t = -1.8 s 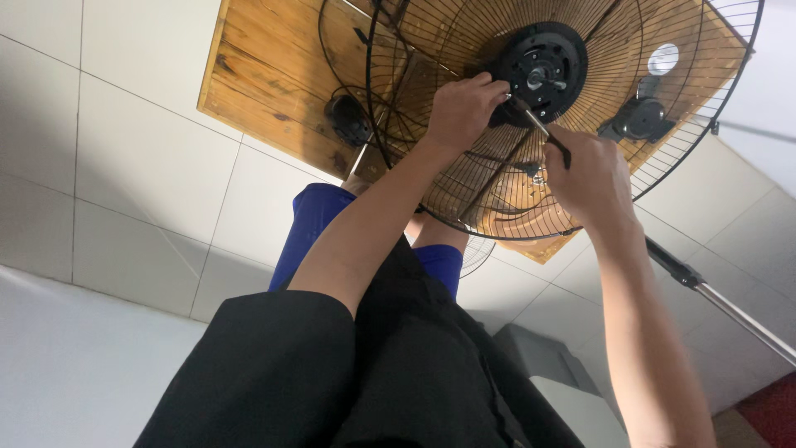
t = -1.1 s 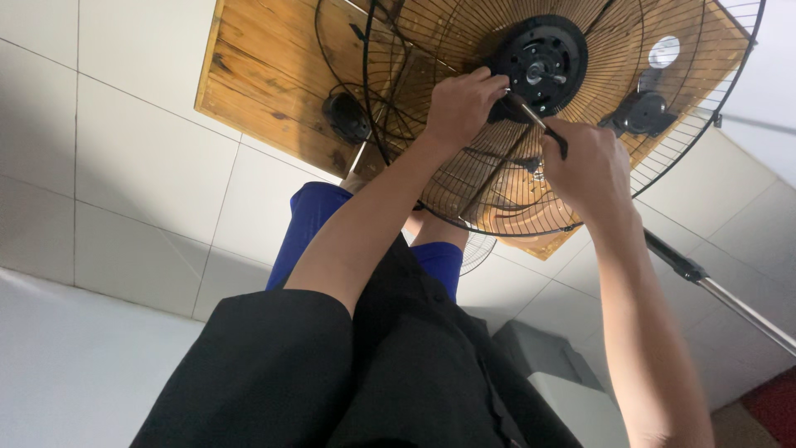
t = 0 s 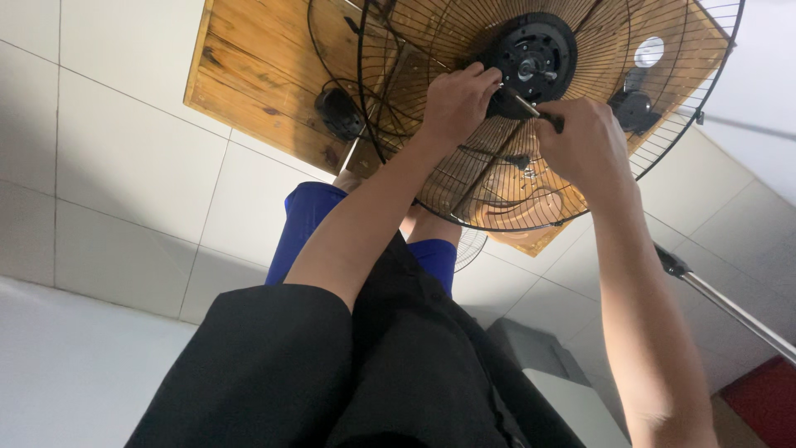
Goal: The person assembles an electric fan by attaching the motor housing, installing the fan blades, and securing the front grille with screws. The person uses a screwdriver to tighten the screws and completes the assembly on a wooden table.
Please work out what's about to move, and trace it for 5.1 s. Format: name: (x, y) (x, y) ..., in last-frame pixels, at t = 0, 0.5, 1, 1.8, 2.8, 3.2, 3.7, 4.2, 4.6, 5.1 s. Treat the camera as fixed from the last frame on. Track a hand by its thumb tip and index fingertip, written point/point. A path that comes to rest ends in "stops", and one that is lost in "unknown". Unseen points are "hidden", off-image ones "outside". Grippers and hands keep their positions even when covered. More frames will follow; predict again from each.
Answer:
black-handled screwdriver: (537, 112) (532, 114) (515, 96) (531, 107) (512, 123) (515, 116) (508, 121) (506, 119) (505, 109) (502, 115)
left hand: (497, 86)/(495, 81) (493, 87)/(496, 81) (495, 94)/(497, 71) (482, 95)/(487, 89) (482, 96)/(488, 89) (481, 99)/(487, 89) (483, 99)/(479, 90) (482, 96)/(484, 89) stops
right hand: (538, 122)/(535, 108) (538, 121)/(532, 112) (521, 105)/(525, 97) (530, 103)/(534, 121) (502, 137)/(526, 115) (518, 111)/(525, 122) (513, 129)/(516, 103) (504, 130)/(515, 129) (516, 103)/(537, 94) (493, 126)/(527, 104)

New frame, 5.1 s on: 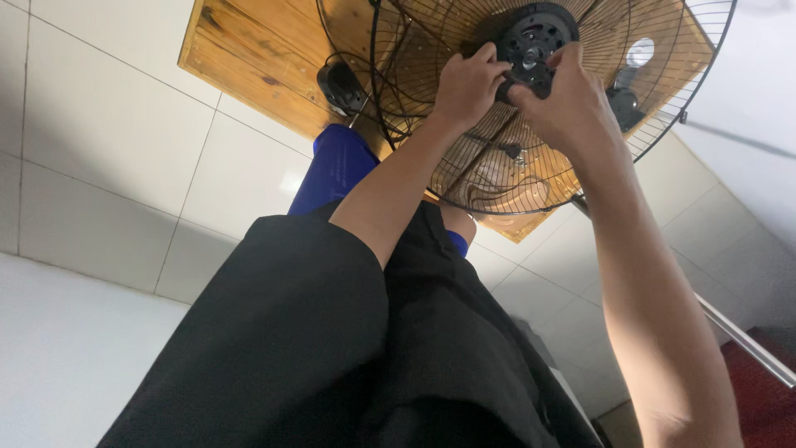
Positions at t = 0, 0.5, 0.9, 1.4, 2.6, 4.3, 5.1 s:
black-handled screwdriver: (530, 86) (537, 86) (542, 89) (539, 86) (547, 83) (567, 88) (577, 85)
left hand: (505, 76)/(507, 68) (508, 71)/(508, 66) (511, 73)/(509, 66) (509, 76)/(512, 69) (509, 83)/(518, 67) (516, 69)/(510, 66) (532, 97)/(534, 77)
right hand: (521, 97)/(555, 77) (532, 109)/(558, 73) (536, 102)/(573, 59) (534, 89)/(564, 85) (529, 96)/(565, 71) (557, 94)/(579, 65) (573, 109)/(587, 82)

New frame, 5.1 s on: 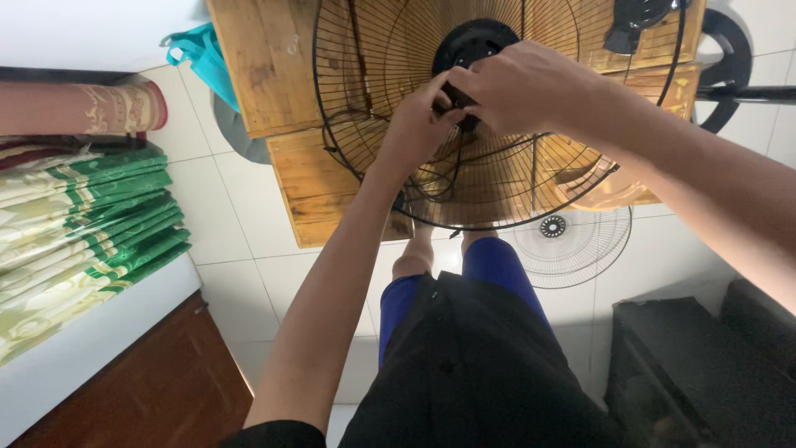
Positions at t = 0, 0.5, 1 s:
left hand: (457, 116)/(446, 102) (430, 100)/(420, 88) (429, 89)/(414, 65)
right hand: (469, 116)/(469, 83) (483, 107)/(471, 78) (469, 100)/(477, 75)

